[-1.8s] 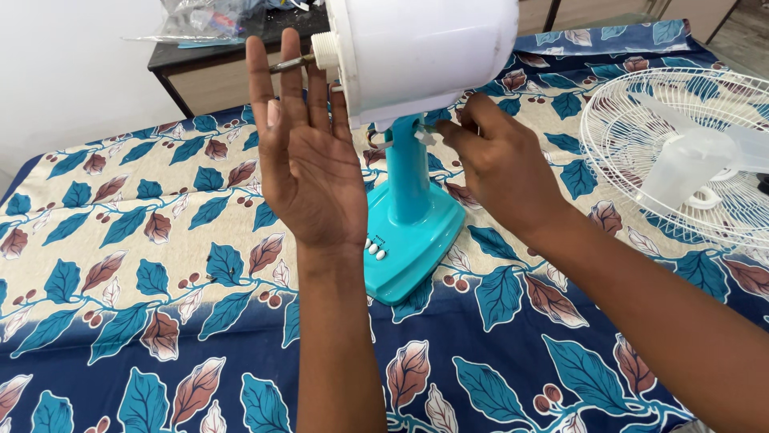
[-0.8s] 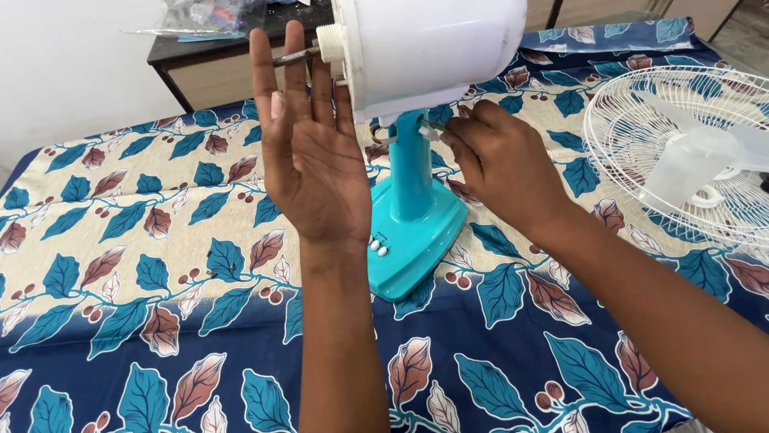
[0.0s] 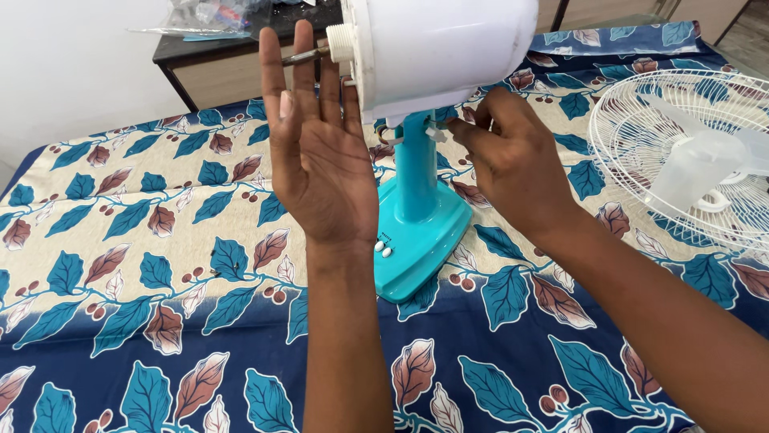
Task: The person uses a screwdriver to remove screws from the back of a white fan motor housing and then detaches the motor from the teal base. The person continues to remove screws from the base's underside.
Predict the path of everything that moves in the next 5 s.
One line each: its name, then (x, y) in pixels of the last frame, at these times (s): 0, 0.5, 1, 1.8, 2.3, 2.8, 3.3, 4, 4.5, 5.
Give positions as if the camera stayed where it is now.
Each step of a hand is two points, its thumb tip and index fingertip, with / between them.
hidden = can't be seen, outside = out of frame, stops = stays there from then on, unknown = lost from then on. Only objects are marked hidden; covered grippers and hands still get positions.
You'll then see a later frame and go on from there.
green-handled screwdriver: (445, 124) (450, 128) (449, 129) (447, 123) (455, 124) (465, 134) (459, 132) (445, 123) (448, 125) (445, 130)
right hand: (470, 141)/(449, 122) (462, 140)/(460, 126) (465, 142)/(458, 127) (466, 139)/(456, 124) (459, 132)/(456, 122) (469, 146)/(458, 125) (465, 143)/(460, 129) (466, 135)/(445, 122) (459, 139)/(448, 122) (455, 140)/(447, 131)

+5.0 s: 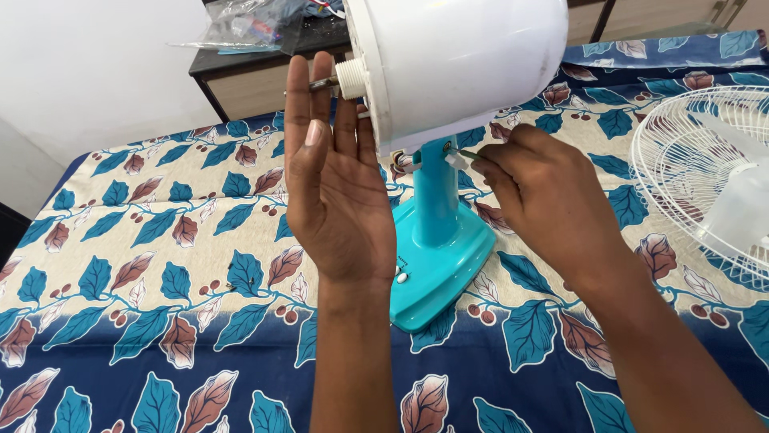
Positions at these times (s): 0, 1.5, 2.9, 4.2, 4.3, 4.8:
table fan with white motor and teal base: (435, 174) (452, 176) stops
left hand: (316, 138)/(305, 69) (404, 118)/(377, 63) (319, 224)/(312, 221) (404, 406)/(410, 366) (416, 412)/(420, 369) (438, 419)/(431, 371)
right hand: (485, 170)/(477, 158) (445, 204)/(454, 160) (443, 205)/(445, 160) (441, 205)/(445, 166) stops

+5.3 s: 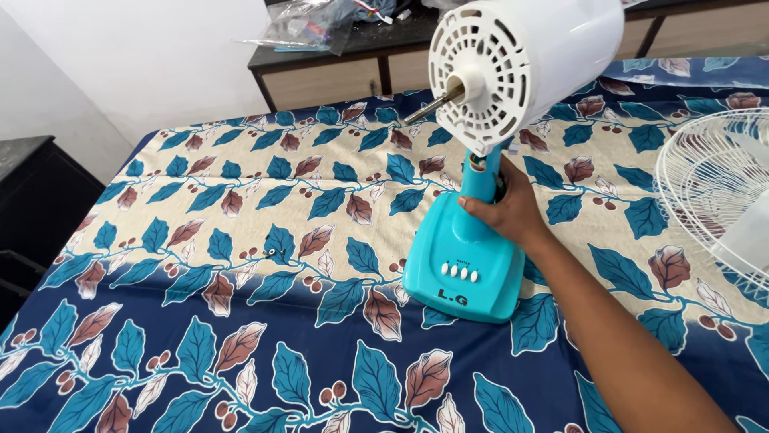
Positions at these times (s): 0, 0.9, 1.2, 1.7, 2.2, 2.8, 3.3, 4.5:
left hand: (466, 379)/(456, 332) (481, 229)/(441, 180) (493, 177)/(477, 151) (488, 171)/(477, 149) (491, 171)/(459, 132) (488, 172)/(450, 131) stops
right hand: (464, 203)/(473, 160) (457, 212)/(472, 165) (470, 208)/(479, 155) (545, 164)/(535, 151) (537, 160)/(532, 151) (538, 161)/(530, 149) (539, 161)/(530, 151) (539, 156)/(524, 138)

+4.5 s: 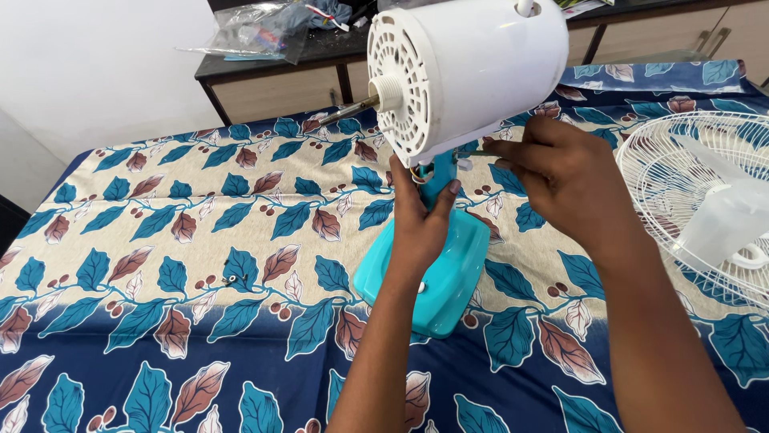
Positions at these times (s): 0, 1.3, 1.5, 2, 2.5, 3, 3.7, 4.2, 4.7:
left hand: (456, 182)/(415, 140) (454, 182)/(414, 139) (454, 183)/(412, 138) (456, 181)/(414, 138) (454, 180)/(407, 138) (452, 181)/(409, 143) (282, 140)/(282, 88) (358, 125)/(325, 66) (362, 131)/(323, 68)

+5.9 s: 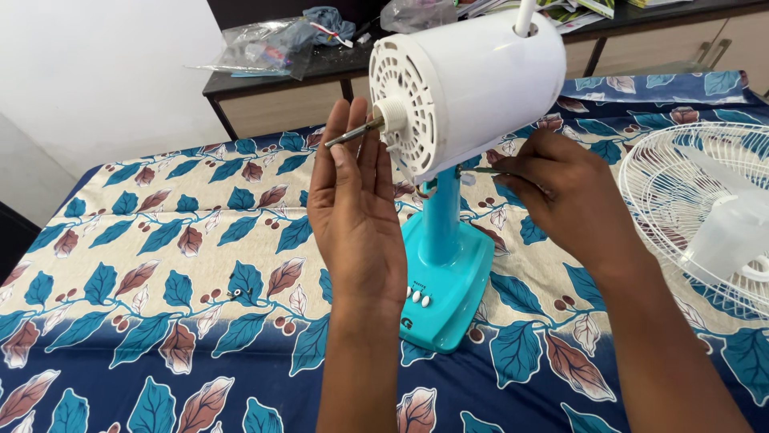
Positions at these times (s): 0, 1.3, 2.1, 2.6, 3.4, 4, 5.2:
left hand: (334, 148)/(343, 102) (344, 153)/(347, 128) (344, 152)/(347, 129) (343, 152)/(346, 130) (340, 152)/(348, 131) (344, 150)/(349, 129) (338, 152)/(346, 136)

